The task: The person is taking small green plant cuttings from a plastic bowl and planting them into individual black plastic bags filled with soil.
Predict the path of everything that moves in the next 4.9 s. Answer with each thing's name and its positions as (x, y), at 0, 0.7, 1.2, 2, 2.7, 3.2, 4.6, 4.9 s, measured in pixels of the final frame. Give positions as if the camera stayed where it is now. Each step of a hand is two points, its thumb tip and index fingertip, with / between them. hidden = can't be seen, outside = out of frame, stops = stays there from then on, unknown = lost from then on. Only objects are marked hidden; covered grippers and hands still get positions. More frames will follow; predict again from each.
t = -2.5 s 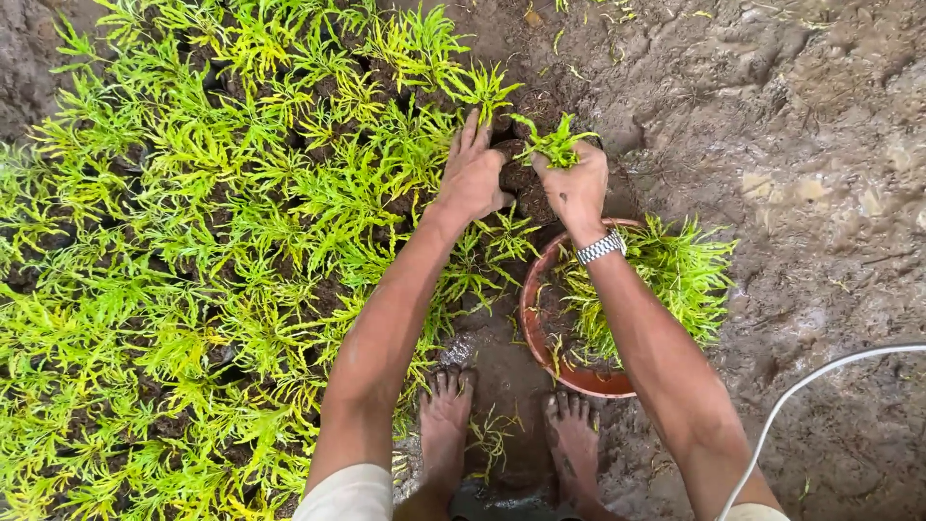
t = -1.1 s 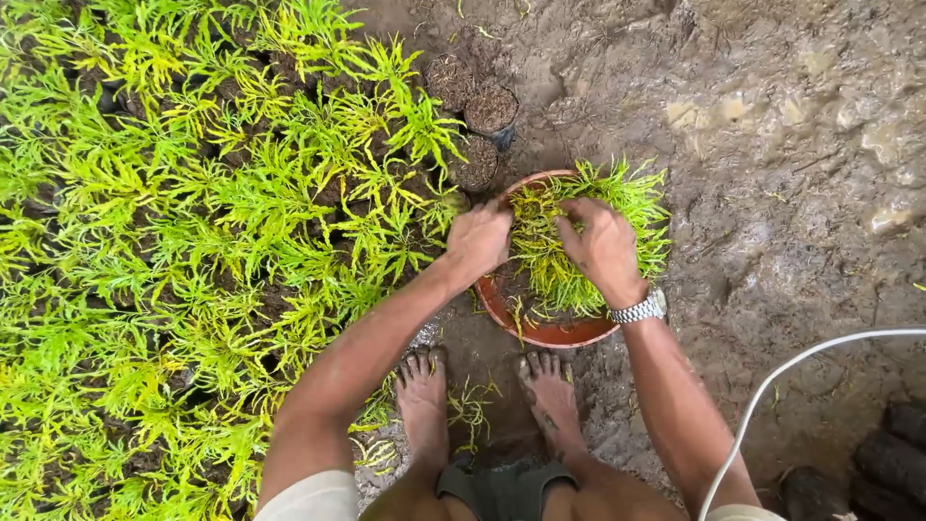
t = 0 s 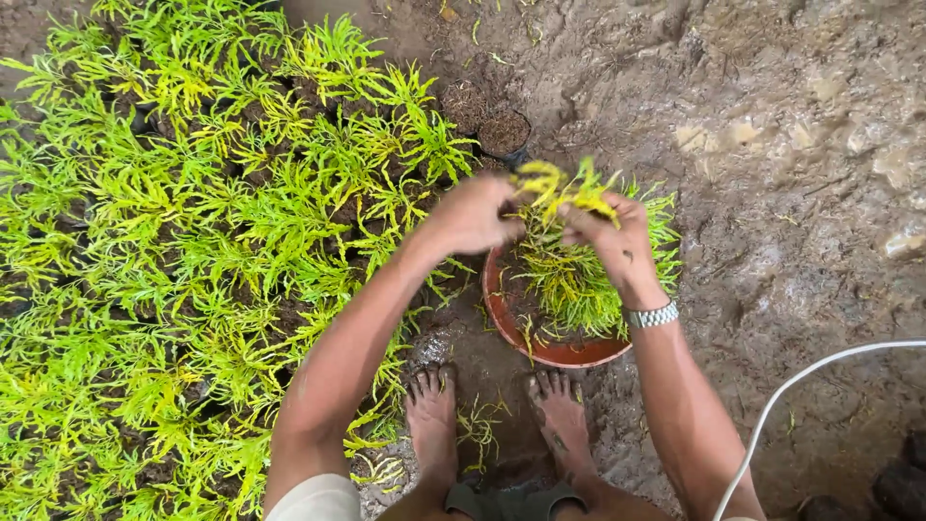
yellow-green plant cutting: (567, 192) (560, 76) (559, 68) (548, 66) (544, 50) (472, 62) (461, 87) (461, 87)
small yellow-green plant cutting: hidden hidden hidden hidden hidden hidden (522, 210) (561, 195)
left hand: (519, 226)/(520, 207) (471, 113)/(472, 110) (458, 123)/(471, 97) (467, 127)/(466, 135) (469, 135)/(467, 132) (472, 135)/(455, 114) (462, 134)/(475, 78) (515, 214)/(521, 204)
right hand: (559, 208)/(565, 208) (548, 102)/(554, 102) (539, 94)/(582, 88) (529, 93)/(579, 79) (525, 84)/(557, 59) (486, 93)/(500, 62) (531, 211)/(531, 216) (570, 200)/(581, 196)

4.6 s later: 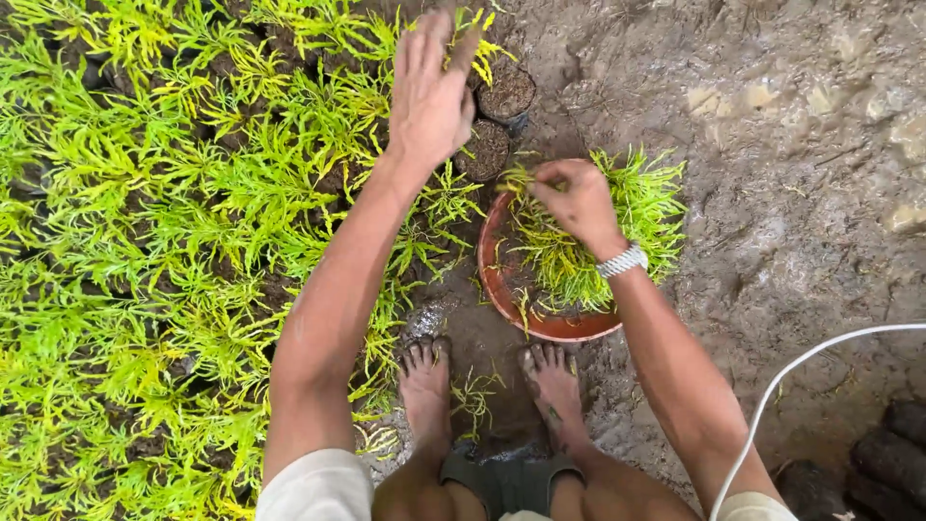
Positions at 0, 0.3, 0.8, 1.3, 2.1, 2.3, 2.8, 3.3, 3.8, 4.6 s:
small yellow-green plant cutting: (521, 181) (565, 167) (571, 165) (634, 135) (623, 133) (616, 129) (604, 109) (554, 76) (552, 80) (507, 74)
left hand: (457, 96)/(472, 31) (514, 188)/(521, 176) (557, 205)/(552, 197) (511, 124)/(520, 114) (507, 132)/(502, 101) (500, 127)/(495, 119) (499, 123)/(501, 130) (493, 117)/(512, 129) (493, 116)/(509, 129) (500, 131)/(485, 74)
right hand: (531, 182)/(530, 188) (575, 173)/(586, 169) (568, 190)/(586, 152) (631, 150)/(642, 137) (618, 148)/(631, 139) (609, 148)/(622, 133) (597, 132)/(610, 115) (558, 98)/(566, 83) (552, 103)/(560, 88) (526, 100)/(523, 82)

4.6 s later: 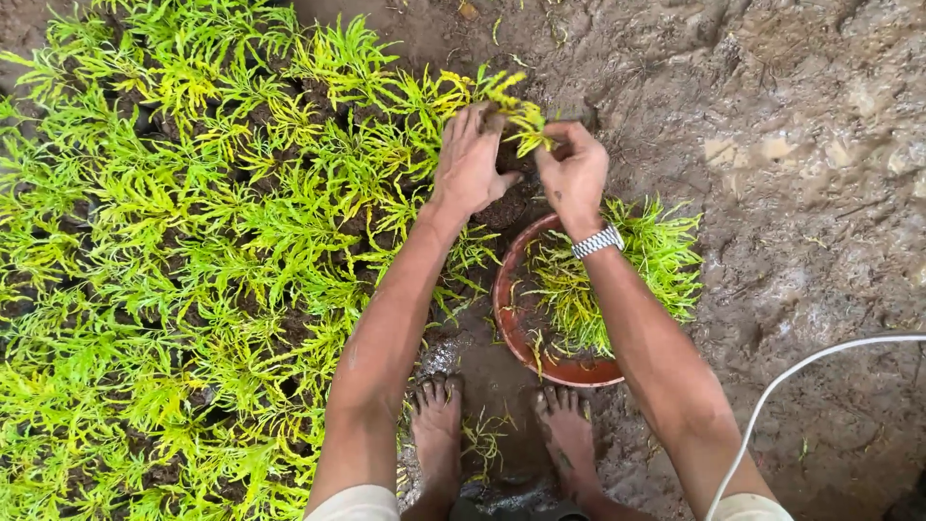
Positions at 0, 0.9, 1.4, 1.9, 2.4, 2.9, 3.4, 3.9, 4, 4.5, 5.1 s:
orange plastic bowl of cuttings: (580, 298) (580, 298) (580, 298) (580, 298) (677, 329) (925, 352) (800, 195) (730, 108) (741, 115) (756, 115) (756, 115)
small yellow-green plant cutting: (527, 127) (533, 157) (529, 148) stops
left hand: (519, 179)/(506, 126) (520, 147)/(534, 155) (546, 222)/(569, 175) (517, 337)/(523, 321) (508, 354)/(517, 338) (480, 355)/(489, 331) (517, 307)/(527, 286) (710, 165)/(704, 150) (792, 160)/(776, 149) outside outside
right hand: (545, 152)/(543, 135) (549, 238)/(538, 214) (628, 334)/(630, 330) (608, 367)/(611, 366) (680, 414)/(684, 412) (909, 474)/(911, 472) unknown

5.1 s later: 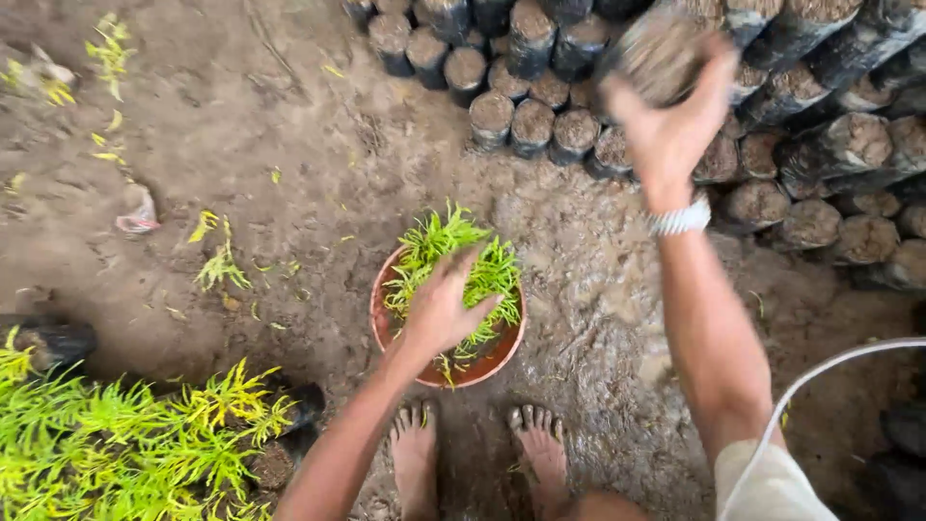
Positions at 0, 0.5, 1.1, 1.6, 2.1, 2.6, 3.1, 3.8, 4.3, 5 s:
black soil-filled bag: (655, 61) (476, 261) (370, 248) (232, 325) (256, 359) (263, 357) stops
black soil-filled bag: hidden (672, 23) (550, 60) (288, 298) (295, 373) (303, 369) (311, 364) stops
black soil-filled bag: hidden hidden hidden hidden hidden hidden (632, 74) (622, 106) (309, 211) (199, 367)
black soil-filled bag: hidden hidden hidden hidden hidden hidden hidden (728, 15) (531, 120) (221, 363)
left hand: (503, 301)/(481, 242) (509, 283)/(463, 237) (391, 272)/(349, 221) (253, 336)/(212, 314) (258, 384)/(251, 340) (332, 303)/(330, 267) (609, 138)/(597, 66) (630, 141)/(624, 90) (324, 232)/(308, 209) (201, 387)/(202, 363)
right hand: (608, 77)/(688, 33) (597, 100)/(658, 95) (519, 76)/(561, 53) (288, 324)/(290, 274) (313, 392)/(297, 345) (395, 288)/(393, 275) (640, 108)/(689, 101) (690, 45)/outside (512, 148)/(517, 90) (230, 385)/(202, 353)

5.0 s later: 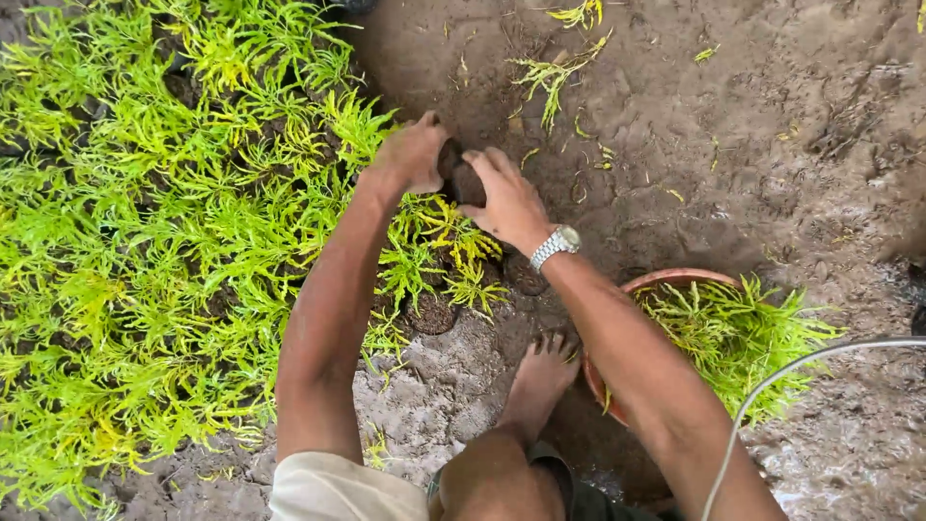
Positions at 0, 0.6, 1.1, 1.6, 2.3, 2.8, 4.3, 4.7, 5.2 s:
black soil-filled bag: outside outside outside outside (782, 226) (426, 93) (406, 117) stops
black soil-filled bag: outside outside outside outside outside (639, 166) (387, 71) stops
left hand: (429, 178)/(444, 153) (669, 218)/(659, 204) outside (885, 330)/outside (767, 263)/(782, 197) (418, 113)/(434, 82) (568, 128)/(542, 109) (849, 353)/(884, 336) outside
right hand: (459, 212)/(464, 156) (716, 237)/(721, 234) outside (919, 362)/outside (920, 355)/outside (630, 193)/(651, 138) (729, 201)/(739, 183) (919, 380)/outside outside

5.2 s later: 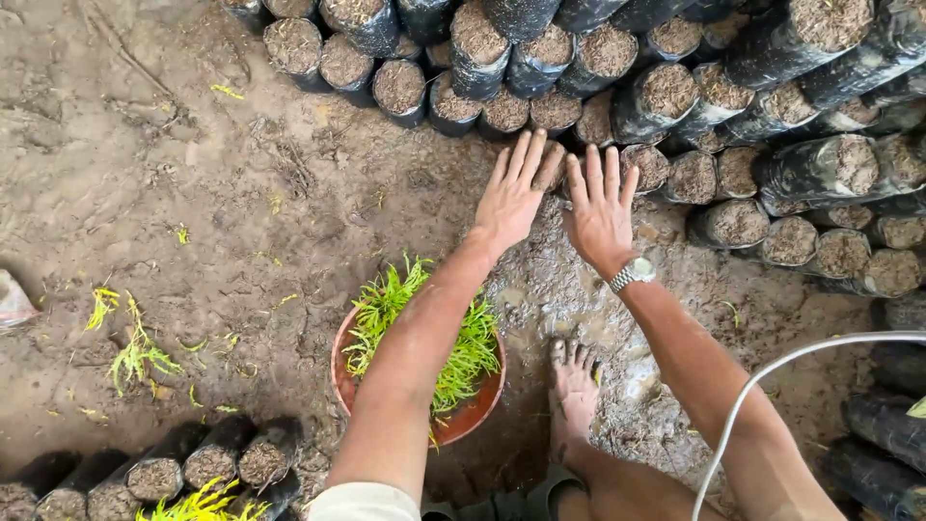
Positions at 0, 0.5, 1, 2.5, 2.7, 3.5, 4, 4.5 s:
black soil-filled bag: (546, 164) (474, 206) outside outside outside outside hidden hidden
black soil-filled bag: (596, 171) (571, 184) (252, 342) (276, 401) stops
black soil-filled bag: hidden hidden hidden hidden hidden (633, 71) (633, 71) (637, 116)
left hand: (522, 204)/(558, 147) (490, 227)/(485, 173) (52, 441)/(14, 450) (58, 427)/(23, 439) (86, 405)/(78, 420) (328, 320)/(314, 284) (647, 169)/(631, 85) (663, 151)/(665, 82)
right hand: (565, 213)/(571, 158) (573, 210)/(561, 173) (259, 377)/(216, 342) (288, 425)/(245, 395) (289, 422)/(248, 391) (377, 304)/(370, 289) (760, 180)/(829, 201) (795, 152)/(875, 180)

